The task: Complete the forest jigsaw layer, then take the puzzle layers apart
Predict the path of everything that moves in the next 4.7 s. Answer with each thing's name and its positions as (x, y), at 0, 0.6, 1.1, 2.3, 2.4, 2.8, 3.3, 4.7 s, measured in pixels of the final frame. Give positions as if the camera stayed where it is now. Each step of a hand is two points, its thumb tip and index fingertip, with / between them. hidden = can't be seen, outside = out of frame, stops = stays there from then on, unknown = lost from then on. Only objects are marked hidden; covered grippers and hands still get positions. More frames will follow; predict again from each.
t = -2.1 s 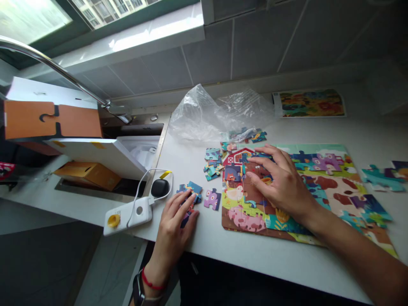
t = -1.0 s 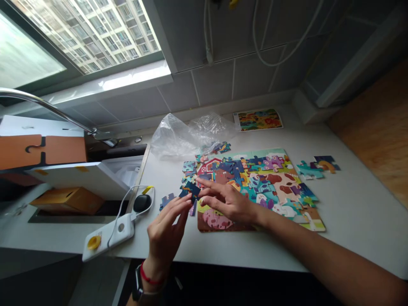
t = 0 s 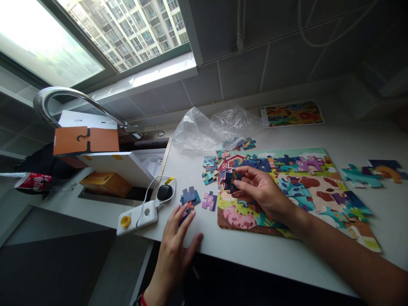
dark blue jigsaw piece with orange markings: (229, 179) (285, 154) (293, 162) (295, 159) (297, 159) (312, 158) (313, 160) (314, 153)
dark blue jigsaw piece with orange stripe: (247, 144) (247, 144) (247, 144) (291, 143) (292, 145) (293, 149) (289, 154) (293, 154)
left hand: (195, 231)/(196, 213) (203, 204)/(201, 186) (236, 161)/(237, 150) (296, 147)/(275, 147) (296, 149)/(274, 148) (299, 151)/(276, 151) (296, 158)/(283, 157) (292, 181)/(297, 163)
right hand: (232, 182)/(233, 173) (286, 154)/(292, 150) (294, 163)/(293, 150) (297, 156)/(292, 154) (299, 155)/(294, 154) (302, 153)/(295, 151) (301, 153)/(293, 151) (297, 153)/(295, 153)

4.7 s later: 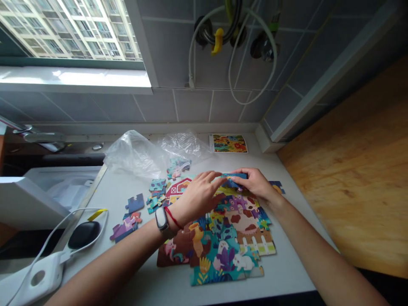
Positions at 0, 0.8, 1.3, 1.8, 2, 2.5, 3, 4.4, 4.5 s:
dark blue jigsaw piece with orange markings: (240, 177) (238, 182) (237, 180) (237, 180) (230, 180) stops
dark blue jigsaw piece with orange stripe: (228, 177) (227, 181) (226, 180) (222, 180) stops
teal leaf-pattern jigsaw piece: (157, 185) (157, 185) (157, 185) (157, 185) (157, 185) (158, 184) (158, 183) (186, 194) (186, 199)
left hand: (226, 202)/(230, 186) (222, 187)/(223, 183) (223, 185)/(222, 183) unknown
right hand: (230, 177)/(230, 175) (235, 184)/(229, 177) (233, 185)/(228, 180) (233, 185)/(228, 180) (232, 184)/(228, 180) (232, 181)/(227, 170) (241, 171)/(235, 166) (231, 181)/(225, 179) (231, 181)/(225, 180)

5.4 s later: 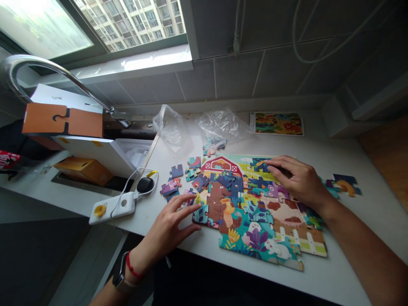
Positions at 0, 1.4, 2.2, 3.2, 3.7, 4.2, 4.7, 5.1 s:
teal leaf-pattern jigsaw piece: (201, 214) (200, 214) (213, 161) (263, 163) (260, 164) (260, 164) (256, 169) (197, 212)
left hand: (198, 221)/(201, 207) (190, 222)/(202, 217) (211, 164)/(215, 160) (254, 164)/(266, 158) (254, 157)/(254, 160) (250, 157)/(254, 160) (243, 159)/(247, 163) (194, 203)/(195, 206)
right hand: (270, 168)/(263, 165) (268, 168)/(262, 166) (278, 164)/(272, 162) (272, 163)/(271, 156) (287, 155)/(280, 158) (284, 157)/(277, 160) (291, 157)/(281, 178) (270, 172)/(261, 176)

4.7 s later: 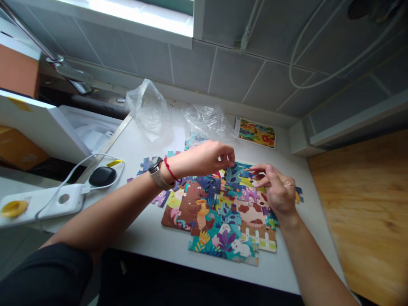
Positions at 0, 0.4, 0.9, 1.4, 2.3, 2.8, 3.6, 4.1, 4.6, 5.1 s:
teal leaf-pattern jigsaw piece: (238, 174) (170, 214) (170, 215) (169, 216) (168, 219) (171, 217) stops
assembled forest jigsaw section: (213, 219) (213, 219) (213, 222) (213, 218) (215, 211) (217, 210) (218, 210) (220, 207) (220, 208) (219, 211)
left hand: (228, 163)/(230, 167) (167, 203)/(167, 207) (165, 210)/(166, 206) (164, 224)/(168, 217) (160, 228)/(168, 223) (163, 224)/(172, 219) (165, 227)/(170, 218) (163, 226)/(170, 216) (163, 226)/(169, 220) (162, 225)/(166, 221)
right hand: (268, 168)/(256, 185) (249, 178)/(239, 181) (204, 229)/(191, 211) (206, 219)/(192, 208) (210, 207)/(193, 201) (214, 205)/(197, 200) (215, 205)/(198, 200) (216, 204)/(199, 200) (216, 204)/(199, 200) (224, 198)/(212, 196)

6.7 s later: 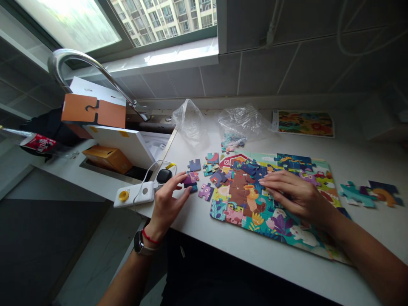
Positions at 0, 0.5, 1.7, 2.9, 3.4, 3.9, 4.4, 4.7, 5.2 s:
purple and navy jigsaw piece: (190, 179) (253, 195) (322, 181) (325, 187) (335, 199) (335, 197) (333, 200) (329, 203) (328, 205)
left hand: (190, 187)/(188, 175) (247, 204)/(251, 190) (301, 199)/(302, 199) (297, 200)/(300, 200) (297, 200)/(299, 200) (299, 200)/(300, 200) stops
right hand: (272, 191)/(259, 186) (266, 205)/(256, 181) (324, 177)/(318, 171) (328, 183)/(317, 175) (332, 190)/(339, 193) (332, 190)/(335, 194) (334, 194)/(333, 196) (334, 201)/(334, 202) (324, 216)/(339, 205)

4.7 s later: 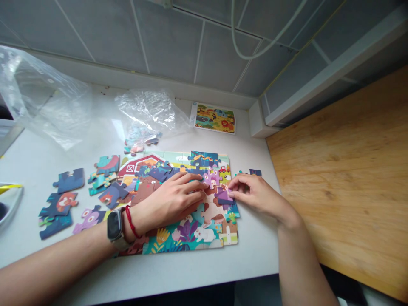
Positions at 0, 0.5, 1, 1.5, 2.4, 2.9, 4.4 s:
navy and teal jigsaw piece with green plant: (231, 212) (231, 212) (237, 215) (241, 241) stops
navy jigsaw piece with red animal: (61, 204) (61, 204) (61, 204) (61, 204) (61, 204) (61, 204) (40, 219)
left hand: (202, 202)/(205, 199) (202, 200)/(206, 198) (202, 201)/(205, 199) (201, 201)/(204, 199) (201, 200)/(205, 198) (191, 212)/(197, 209) (55, 227)/(45, 201)
right hand: (228, 192)/(228, 192) (221, 208)/(230, 195) (229, 211)/(217, 190) (236, 198)/(226, 186) (234, 199)/(227, 188) (234, 199)/(226, 186) (224, 192)/(216, 178)

